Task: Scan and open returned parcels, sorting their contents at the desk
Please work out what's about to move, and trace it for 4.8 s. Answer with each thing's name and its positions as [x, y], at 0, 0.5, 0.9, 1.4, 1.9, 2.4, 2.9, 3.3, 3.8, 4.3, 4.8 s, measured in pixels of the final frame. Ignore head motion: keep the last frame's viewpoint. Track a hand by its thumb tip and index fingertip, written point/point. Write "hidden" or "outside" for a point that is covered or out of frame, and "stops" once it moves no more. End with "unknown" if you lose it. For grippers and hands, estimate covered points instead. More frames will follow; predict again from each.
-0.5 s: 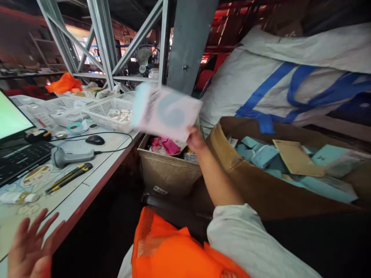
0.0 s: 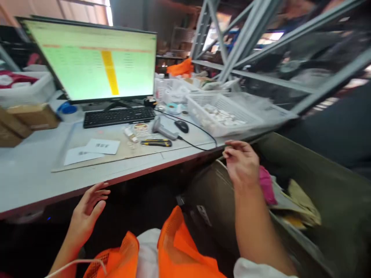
small bottle with white cap: [131, 136] [131, 136] [131, 136] [115, 124] [116, 126] [117, 127] [117, 129] stops
gray barcode scanner: [163, 129] [163, 129] [163, 129] [163, 129] [163, 129] [163, 129] [162, 128] [151, 126] [137, 129] [138, 132] [136, 141]
left hand: [104, 197]/[103, 184] [76, 168]/[76, 163] [128, 138]/[135, 130] [120, 125]/[115, 121] [121, 126]/[117, 125] [120, 124]/[117, 124] [113, 119]/[110, 124] [115, 120]/[110, 125] [120, 123]/[114, 125] [120, 123]/[117, 127] [115, 121]/[116, 121]
right hand: [228, 152]/[234, 147] [182, 124]/[183, 121] [179, 121]/[179, 122] [173, 124]/[176, 119] [180, 128]/[181, 123] [180, 128]/[179, 123] [166, 132]/[168, 127] [154, 132]/[157, 135] [143, 135]/[148, 137] [144, 139]/[148, 140] [143, 146]/[144, 146]

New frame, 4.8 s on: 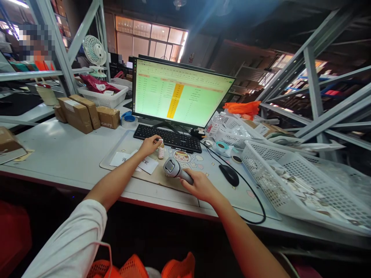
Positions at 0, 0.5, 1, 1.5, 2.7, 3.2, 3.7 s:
gray barcode scanner: [177, 171] [189, 170] [196, 179] [195, 188] [217, 174] stops
flat white printed packet: [147, 164] [147, 164] [155, 190] [155, 175] [123, 172] [180, 191] hidden
flat white printed packet: [121, 160] [121, 160] [121, 160] [121, 160] [125, 168] [175, 184] hidden
left hand: [162, 141]/[162, 140] [165, 156]/[164, 146] [149, 191]/[151, 192] [160, 168]/[155, 172] [127, 167]/[124, 164] [161, 175]/[155, 175] [171, 155]/[167, 148]
right hand: [182, 180]/[183, 180] [193, 180]/[191, 179] [200, 189]/[198, 187] [202, 200]/[202, 199] [181, 169]/[180, 156] [187, 200]/[193, 200] [228, 141]/[229, 144]

